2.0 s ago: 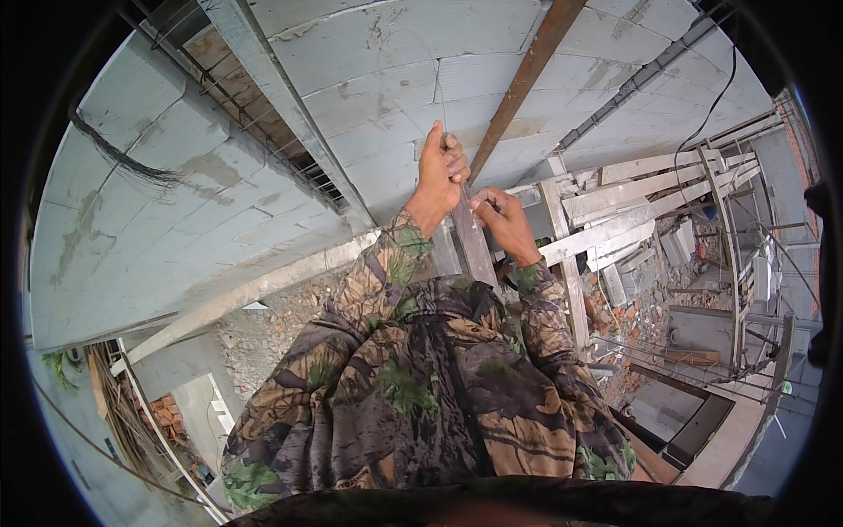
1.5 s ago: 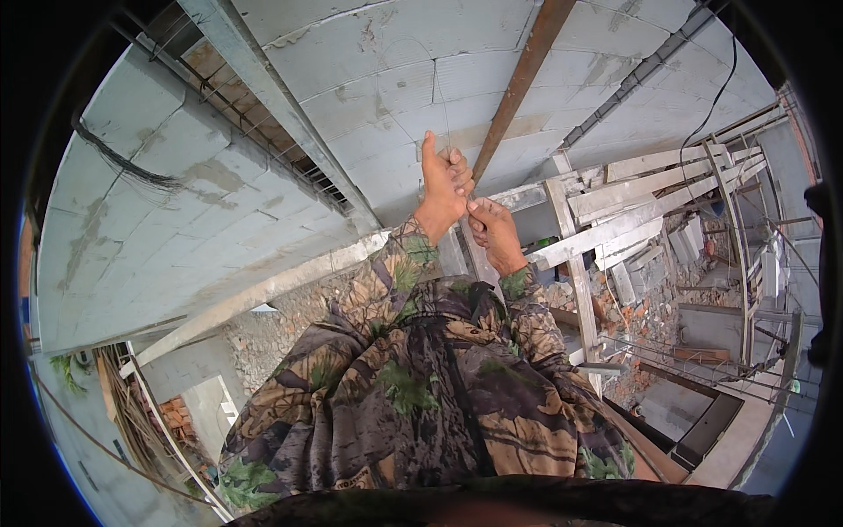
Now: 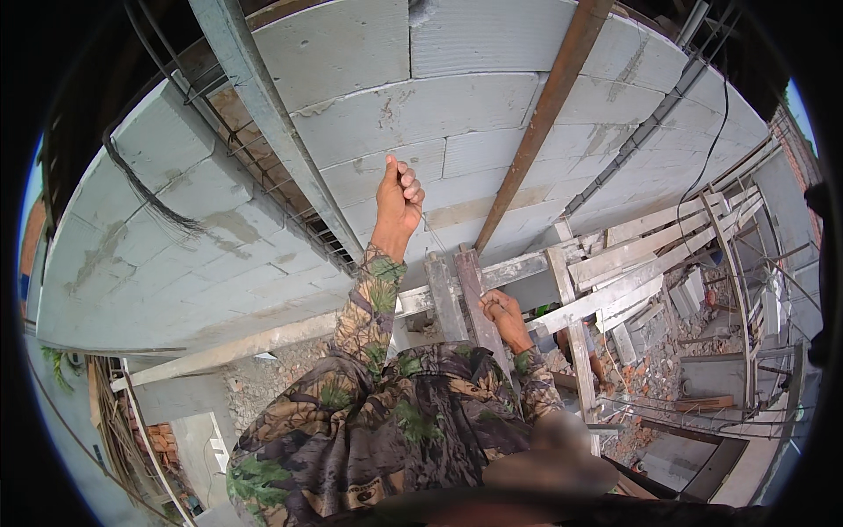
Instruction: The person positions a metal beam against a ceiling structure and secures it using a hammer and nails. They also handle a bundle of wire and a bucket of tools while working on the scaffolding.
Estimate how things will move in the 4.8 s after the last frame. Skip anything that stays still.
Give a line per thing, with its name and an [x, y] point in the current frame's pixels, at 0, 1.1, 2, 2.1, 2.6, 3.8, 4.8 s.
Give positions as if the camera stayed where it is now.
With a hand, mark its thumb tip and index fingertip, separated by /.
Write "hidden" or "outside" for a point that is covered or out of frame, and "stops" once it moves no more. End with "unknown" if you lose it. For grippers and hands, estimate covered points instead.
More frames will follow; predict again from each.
thin tie wire: [454, 270] [474, 221] [492, 212] [493, 211] [506, 202] [552, 152] [535, 160]
long wooden batten: [630, 16] [630, 16] [630, 16] [630, 16] outside outside outside
left hand: [385, 156]/[400, 170] [222, 64]/[225, 56] [233, 14]/[244, 22] [232, 13]/[242, 18] outside unknown
right hand: [489, 306]/[483, 308] [490, 281]/[486, 283] [505, 269]/[498, 271] [506, 269]/[499, 271] [514, 260]/[508, 263] [549, 198]/[539, 204] [541, 202]/[532, 207]

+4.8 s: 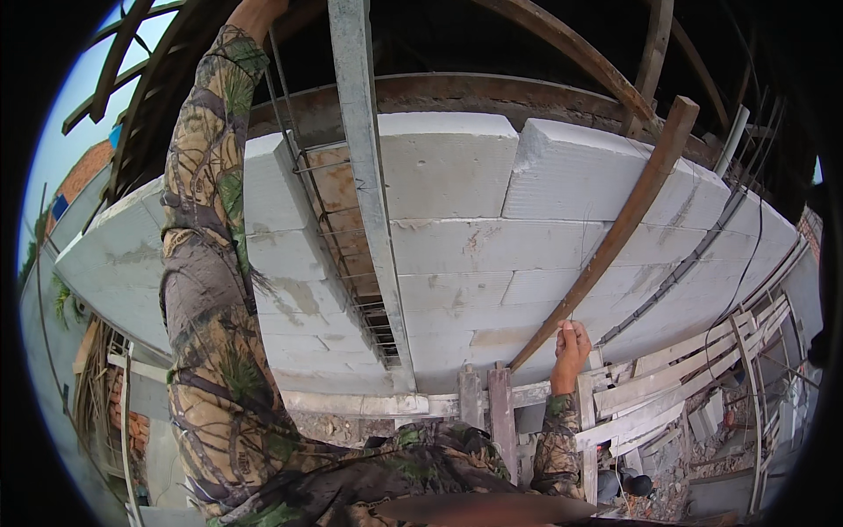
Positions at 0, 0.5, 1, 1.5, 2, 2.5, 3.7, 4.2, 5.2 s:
thin tie wire: [569, 283] [611, 148] hidden hidden hidden hidden hidden hidden outside
long wooden batten: [540, 24] [519, 28] [491, 33] [504, 40] [490, 39] [486, 35] [473, 31] [463, 29] [468, 35]
left hand: outside outside outside outside/[315, 3] outside/[312, 16] [310, 13]/[319, 13] [331, 25]/[331, 21] [344, 20]/[347, 16] [356, 21]/[364, 28]
right hand: [569, 323]/[560, 327] [587, 165]/[588, 177] [541, 72]/[561, 60] [548, 61]/[556, 55] [530, 68]/[544, 53] [530, 66]/[546, 46] [526, 65]/[540, 42] [544, 57]/[541, 58] outside

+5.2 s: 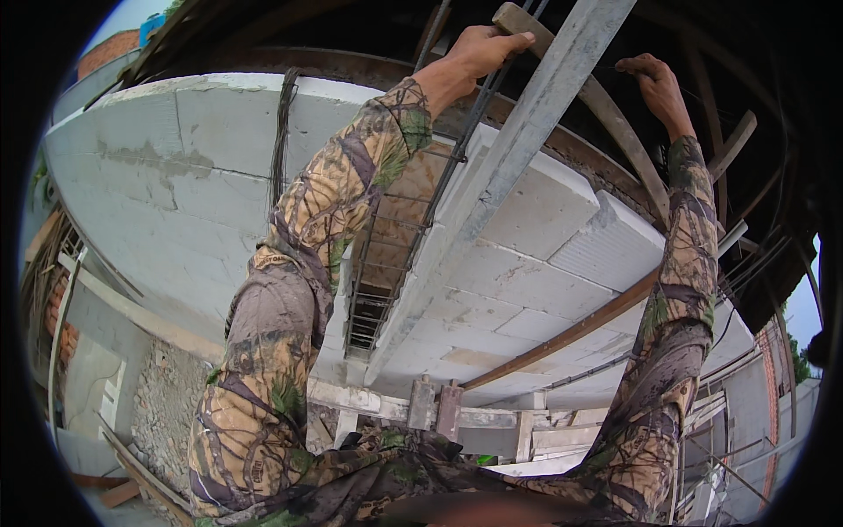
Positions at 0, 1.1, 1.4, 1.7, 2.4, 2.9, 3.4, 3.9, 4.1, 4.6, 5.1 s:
thin tie wire: [603, 67] [614, 74] [618, 76] [630, 90] [561, 79] [566, 68] [582, 76] [586, 86] stops
long wooden batten: [613, 119] [620, 126] [620, 129] [621, 128] [639, 155] [651, 179] [675, 223] [652, 186] stops
left hand: [530, 42]/[522, 48] [542, 46]/[534, 53] [540, 44]/[532, 52] [532, 41]/[525, 58] [534, 37]/[536, 54] [530, 41]/[530, 56] [562, 68]/[603, 49] [562, 79]/[593, 79] [562, 78]/[591, 80] [566, 73]/[591, 76] [567, 73]/[591, 82]
right hand: [644, 77]/[620, 62] [590, 58]/[589, 50] [636, 84]/[646, 92] [644, 100]/[640, 95] [532, 89]/[569, 82] [592, 78]/[587, 82] [611, 87]/[602, 92] [608, 96]/[600, 101] [609, 96]/[600, 102] [613, 97]/[604, 102] [617, 101]/[607, 97]

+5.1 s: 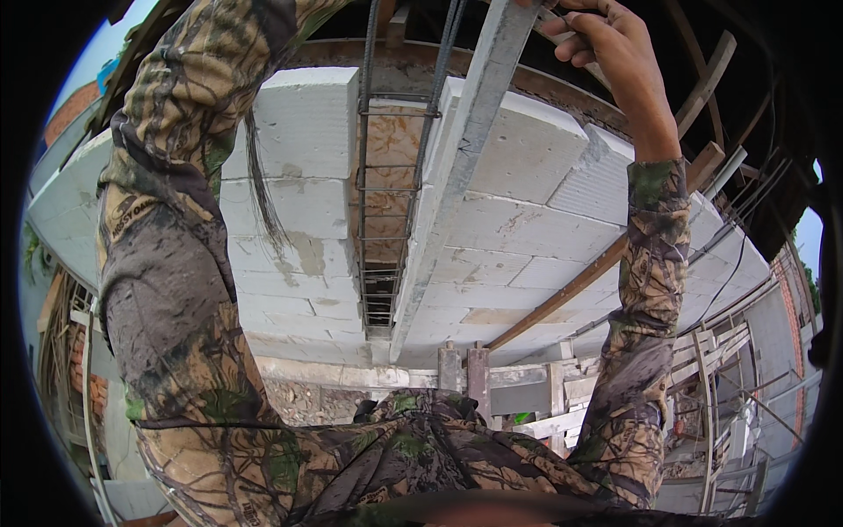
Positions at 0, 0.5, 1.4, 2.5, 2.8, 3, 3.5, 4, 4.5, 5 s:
thin tie wire: [543, 7] hidden hidden hidden hidden outside outside outside outside outside
long wooden batten: [593, 69] [593, 69] [593, 69] [593, 69] [593, 69] [593, 69] [648, 120] [651, 124] [655, 135] [555, 35]
left hand: outside/[544, 1] outside/[535, 2] [563, 30]/outside outside outside outside [481, 5]/[504, 9] [482, 3]/[517, 9] [489, 9]/[517, 14] [489, 1]/[519, 10]
right hand: [576, 11]/[564, 9] [559, 9]/[556, 31] [553, 4]/[546, 17] outside/[551, 9] outside/[548, 2] outside/[544, 12] outside/[547, 12] outside/[548, 12] outside/[552, 9] [578, 4]/outside

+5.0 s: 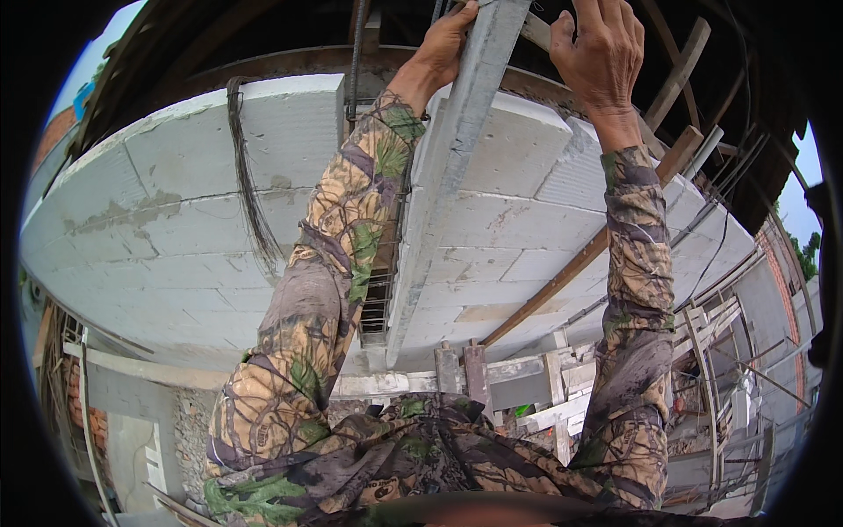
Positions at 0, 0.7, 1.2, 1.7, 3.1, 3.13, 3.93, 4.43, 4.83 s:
thin tie wire: [514, 3] [519, 31] [521, 47] hidden hidden hidden hidden hidden hidden
long wooden batten: [543, 36] [531, 36] [563, 57] [584, 77] stops
left hand: [473, 2]/[505, 10] [469, 4]/[496, 13] [471, 1]/[502, 11] [379, 83]/[387, 65] [550, 306]/[547, 309] [551, 303]/[549, 306] [610, 111]/[631, 96] [598, 105]/[616, 96] [606, 112]/[628, 103]
right hand: [573, 7]/outside [541, 10]/[542, 25] [562, 12]/[549, 26] [603, 219]/[592, 223] [492, 469]/[487, 471] [491, 470]/[486, 472] [548, 473]/[544, 472] [528, 486]/[520, 486] [541, 475]/[535, 473]

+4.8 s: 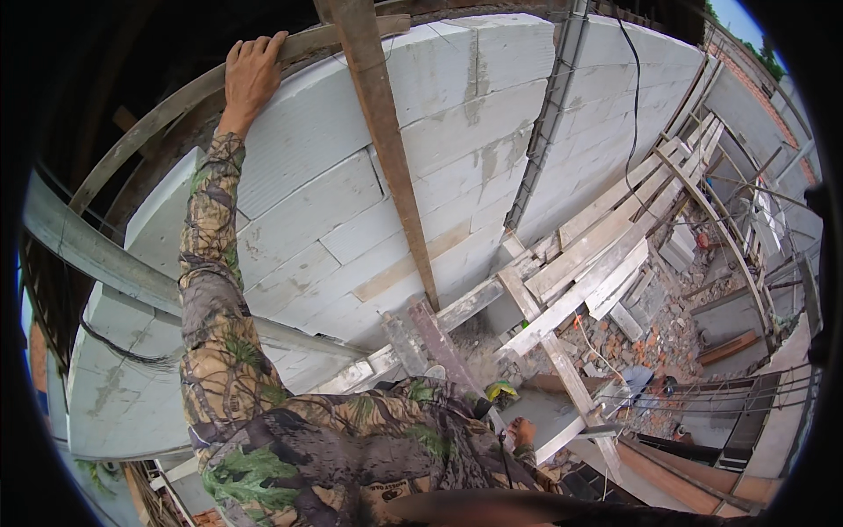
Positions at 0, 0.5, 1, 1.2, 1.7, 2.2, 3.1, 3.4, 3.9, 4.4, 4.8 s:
white plastic bucket: [510, 479] [510, 479] [510, 479] [510, 479] [510, 479] [510, 475] [417, 347] stops
wooden-handled hammer: [508, 496] [508, 496] [508, 496] [508, 496] [504, 494] [492, 501] [489, 428] [492, 423] [487, 424] [483, 425] [479, 424]
red-handled pliers: [518, 470] [518, 470] [518, 470] [518, 470] [518, 470] [518, 470] [518, 470] [518, 470] [400, 336] [399, 344] [402, 350]
left hand: [276, 61]/[285, 30] [301, 47]/[298, 18] [504, 323]/[512, 313] [479, 383]/[485, 377] [467, 414]/[463, 410] [495, 467]/[501, 463] [401, 362]/[397, 360] [413, 364]/[409, 358] [417, 342]/[421, 333] [416, 351]/[421, 346] [421, 356]/[419, 355]
right hand: [520, 418]/[514, 418] [478, 435]/[472, 438] [450, 468]/[444, 471] [470, 482]/[466, 485] [498, 502]/[501, 502] [488, 507]/[490, 515] [486, 435]/[492, 443] [489, 431]/[495, 439] [483, 431]/[488, 440] [478, 432]/[482, 442] [474, 430]/[478, 440]

